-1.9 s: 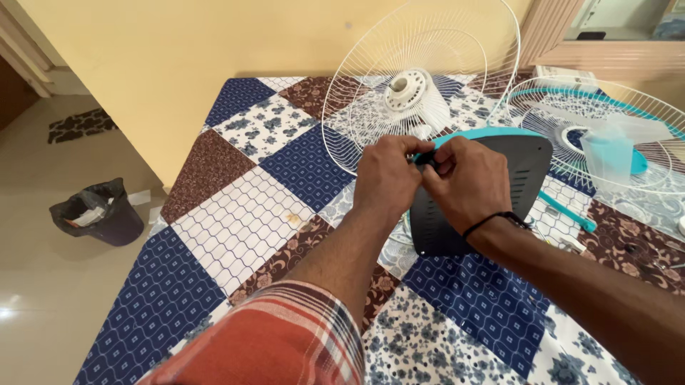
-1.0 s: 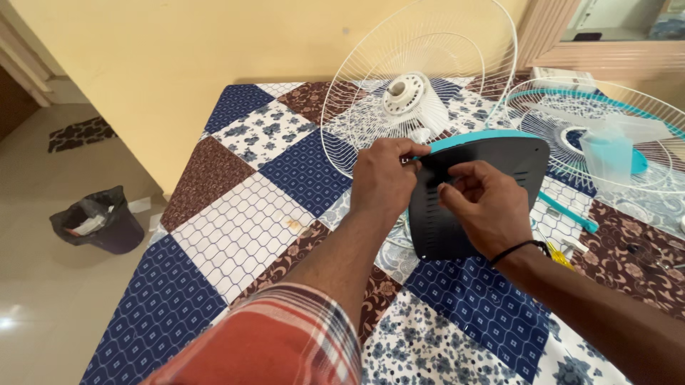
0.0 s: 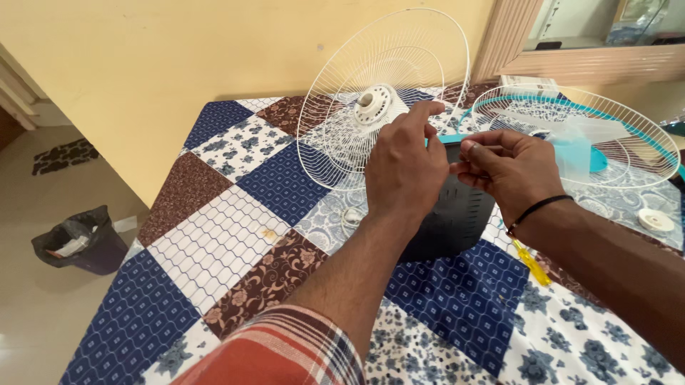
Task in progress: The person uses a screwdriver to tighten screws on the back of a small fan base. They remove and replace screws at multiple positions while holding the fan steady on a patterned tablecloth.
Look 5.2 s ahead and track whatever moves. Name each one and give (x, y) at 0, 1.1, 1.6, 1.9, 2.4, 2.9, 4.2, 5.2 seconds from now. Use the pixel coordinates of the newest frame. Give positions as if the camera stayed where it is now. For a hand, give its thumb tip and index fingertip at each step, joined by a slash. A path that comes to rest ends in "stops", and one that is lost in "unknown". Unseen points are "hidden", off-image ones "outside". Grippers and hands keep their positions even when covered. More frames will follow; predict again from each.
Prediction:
small black rubber foot: hidden (536, 227) (562, 241) (583, 237) (579, 227) (654, 224) hidden hidden
small metal screw: hidden (459, 283) (458, 288) (457, 290) (457, 294) (545, 234) hidden (682, 233)
left hand: (433, 138)/(438, 108) (424, 283)/(418, 269) (446, 279)/(451, 260) (444, 289)/(443, 280) (444, 300)/(445, 292) (542, 244)/(541, 237) (595, 242)/(591, 234) (681, 239)/(672, 221)
right hand: (471, 145)/(467, 145) (515, 209)/(513, 212) (528, 227)/(521, 229) (552, 223)/(542, 229) (559, 222)/(552, 227) (623, 224)/(611, 224) (667, 271)/(664, 269) (677, 246)/(664, 250)

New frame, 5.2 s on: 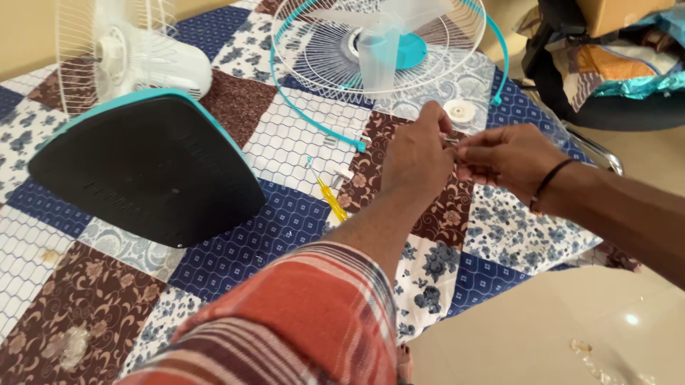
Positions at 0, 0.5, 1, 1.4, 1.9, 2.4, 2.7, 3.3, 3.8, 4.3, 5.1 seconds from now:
table fan with black and teal base: (148, 169) (148, 169) (148, 169) (148, 169) (148, 169) (148, 169) (148, 169) (190, 183) (208, 174) (191, 134) (126, 42)
yellow screwdriver: (329, 195) (329, 195) (329, 195) (329, 195) (329, 195) (329, 207) (331, 211) (301, 206) (260, 219) (224, 232) (12, 189)
left hand: (455, 146)/(444, 128) (407, 152)/(405, 131) (386, 164)/(382, 143) (355, 168)/(358, 147) (305, 118)/(306, 89) (125, 233)/(114, 204) (124, 277)/(84, 251) (199, 254)/(120, 236) (203, 229)/(186, 215) (176, 198)/(172, 200) (72, 93)/(132, 111)
right hand: (464, 150)/(459, 156) (461, 156)/(463, 157) (473, 169)/(475, 172) (472, 169)/(470, 169) (384, 172)/(382, 170) (338, 216)/(340, 204) (347, 222)/(340, 203) (331, 215)/(332, 195) (309, 230)/(314, 215) (286, 238)/(294, 230) (152, 157)/(158, 150)

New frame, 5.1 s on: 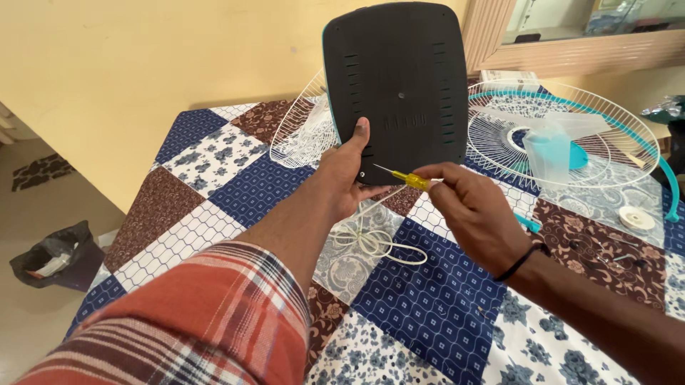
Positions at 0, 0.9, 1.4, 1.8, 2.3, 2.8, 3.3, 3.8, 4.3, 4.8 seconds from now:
table fan with black and teal base: (397, 94) (400, 93) (399, 95) (399, 96) (397, 97) (398, 95) (402, 76) (399, 72) stops
yellow screwdriver: (411, 180) (403, 188) (386, 187) (379, 185) (375, 184) (389, 179) (411, 166) (401, 167) (399, 167) (388, 149)
left hand: (365, 121)/(375, 142) (363, 120)/(378, 137) (362, 124)/(375, 137) (360, 125)/(375, 136) (358, 125)/(380, 132) (358, 122)/(379, 133) (355, 112)/(377, 122) (352, 109)/(371, 117) stops
right hand: (433, 181)/(419, 176) (405, 198)/(404, 179) (396, 196)/(400, 181) (389, 191)/(397, 196) (390, 203)/(400, 196) (411, 196)/(388, 166) (431, 155)/(446, 176) (416, 156)/(424, 175) (415, 158)/(399, 177) (402, 143)/(403, 155)

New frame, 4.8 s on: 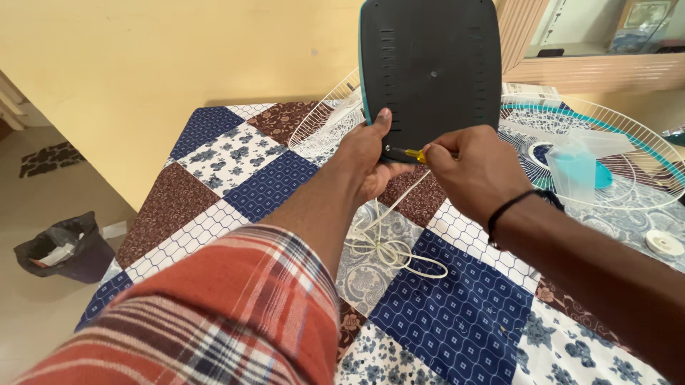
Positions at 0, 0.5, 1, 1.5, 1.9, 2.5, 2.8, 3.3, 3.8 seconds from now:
yellow screwdriver: (417, 155) (400, 145) (399, 148) (424, 158) (418, 163) (417, 164) (418, 162) (420, 169) (420, 171)
right hand: (433, 150)/(431, 162) (410, 139)/(407, 141) (438, 160)/(410, 145) (442, 154)/(428, 166) (430, 156)/(417, 171) (431, 153)/(414, 169) (435, 153)/(414, 166) (431, 160)/(422, 178) (434, 164)/(418, 177)

